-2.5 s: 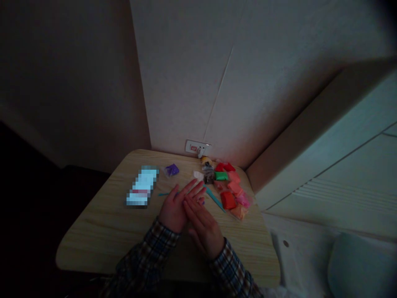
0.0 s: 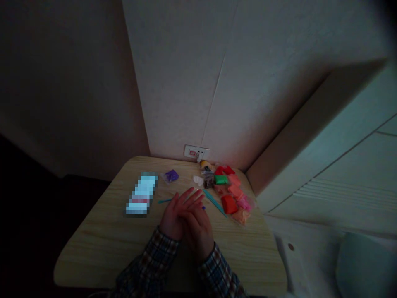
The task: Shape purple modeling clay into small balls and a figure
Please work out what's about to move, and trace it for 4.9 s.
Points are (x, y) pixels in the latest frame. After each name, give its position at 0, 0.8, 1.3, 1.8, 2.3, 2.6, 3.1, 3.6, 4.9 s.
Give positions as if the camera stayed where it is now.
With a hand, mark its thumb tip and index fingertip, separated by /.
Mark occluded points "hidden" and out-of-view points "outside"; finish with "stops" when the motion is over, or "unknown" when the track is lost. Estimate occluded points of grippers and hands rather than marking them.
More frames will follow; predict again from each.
left hand: (179, 192)/(193, 187) (171, 188)/(187, 183) (171, 188)/(188, 182) (171, 188)/(187, 182) (175, 190)/(191, 182) (176, 190)/(192, 182) (172, 188)/(187, 180) (181, 188)/(196, 183) (183, 189)/(196, 184)
right hand: (183, 217)/(176, 215) (176, 236)/(168, 219) (179, 232)/(171, 214) (177, 236)/(167, 219) (178, 234)/(169, 218) (179, 233)/(171, 214) (179, 232)/(171, 214) (182, 232)/(176, 212) (192, 206)/(187, 203)

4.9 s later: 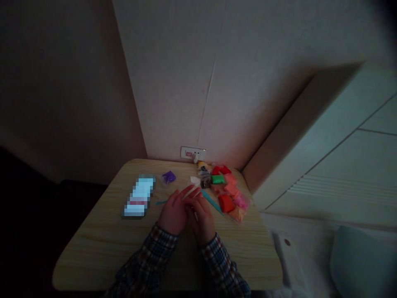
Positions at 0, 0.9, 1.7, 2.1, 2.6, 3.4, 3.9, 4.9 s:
left hand: (180, 190)/(192, 184) (176, 203)/(179, 198) (175, 206)/(179, 202) (180, 208)/(183, 205) (178, 206)/(182, 204) stops
right hand: (188, 206)/(183, 204) (207, 201)/(205, 201) (207, 203)/(205, 203) (201, 206)/(198, 203) (204, 203)/(202, 200) (201, 205)/(198, 206) (202, 205)/(198, 203) (196, 211)/(196, 203)

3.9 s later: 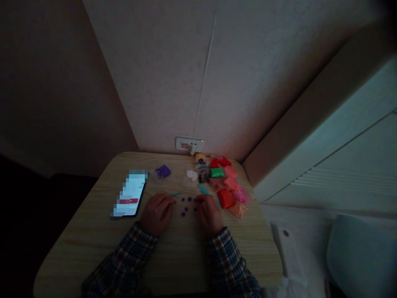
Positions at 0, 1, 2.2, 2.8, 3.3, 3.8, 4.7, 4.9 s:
purple clay lump: hidden hidden hidden (170, 202) (170, 201) (170, 202) (175, 207) (176, 208)
left hand: (171, 204)/(176, 203) (170, 204)/(175, 204) (171, 204)/(177, 204) (169, 205)/(176, 197) (170, 204)/(174, 196) (171, 204)/(174, 197) (177, 210)/(179, 201) (177, 212)/(179, 201)
right hand: (199, 202)/(195, 201) (193, 208)/(192, 200) (198, 206)/(197, 206) (197, 208)/(194, 207) (195, 212)/(192, 212) (196, 211)/(193, 210) (183, 213)/(181, 205) (181, 213)/(178, 207)

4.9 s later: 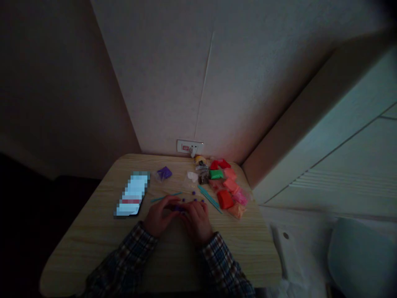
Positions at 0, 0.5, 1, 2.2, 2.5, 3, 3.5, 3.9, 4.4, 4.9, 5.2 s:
small purple clay ball: hidden hidden (199, 205) (203, 202) (203, 201) (203, 201) (205, 201) (204, 200) (204, 201) (188, 199) (183, 190)
left hand: (178, 211)/(180, 201) (172, 205)/(176, 201) (175, 208)/(177, 204) (181, 214)/(184, 211) (181, 215)/(184, 213) (183, 219)/(186, 216) (183, 217)/(185, 213) (181, 215)/(184, 211) (181, 214)/(184, 210) (181, 202)/(182, 197) (175, 191)/(176, 188)
right hand: (181, 212)/(179, 207) (196, 205)/(194, 203) (204, 202)/(201, 198) (205, 203)/(204, 201) (204, 203)/(202, 204) (204, 203)/(203, 202) (205, 203)/(204, 199) (206, 202)/(204, 201) (201, 202)/(200, 200) (185, 203)/(182, 202) (188, 192)/(180, 189)

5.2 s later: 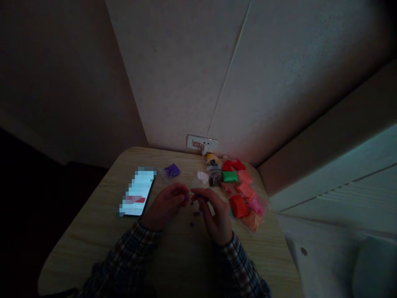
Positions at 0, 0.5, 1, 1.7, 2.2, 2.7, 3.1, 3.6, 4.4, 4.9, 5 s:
small purple clay ball: (195, 197) (202, 197) (201, 195) (202, 195) (203, 197) (202, 198) (197, 201) (193, 202) (193, 204) stops
left hand: (185, 196)/(186, 191) (180, 196)/(179, 196) (183, 197)/(182, 196) (182, 193)/(185, 201) (191, 205)/(188, 201) (192, 205)/(191, 203) (192, 205)/(191, 203) (192, 206)/(190, 202) (192, 207)/(190, 201) stops
right hand: (200, 200)/(191, 195) (204, 197)/(199, 195) (206, 197)/(202, 194) (206, 196)/(202, 193) (206, 199)/(201, 200) (202, 202)/(200, 198) (200, 203)/(196, 200) (198, 203)/(192, 201) (197, 205)/(191, 202) (196, 205)/(188, 200) (196, 205)/(188, 199)

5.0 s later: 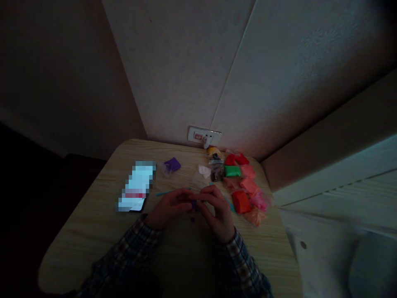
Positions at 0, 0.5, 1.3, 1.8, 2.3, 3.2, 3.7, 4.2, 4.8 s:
small purple clay ball: hidden (206, 201) (206, 199) (208, 193) (195, 199) stops
small purple clay ball: (194, 203) (192, 200) (189, 196) (191, 197) stops
left hand: (193, 207)/(193, 197) (191, 201)/(192, 194) (189, 199)/(188, 190) (192, 200)/(190, 195) stops
right hand: (198, 202)/(189, 196) (213, 192)/(208, 190) (206, 198)/(207, 197) (207, 193)/(208, 189) (198, 201)/(196, 198) (197, 202)/(196, 200) (196, 202)/(195, 200) (196, 203)/(195, 200) (203, 197)/(202, 194)

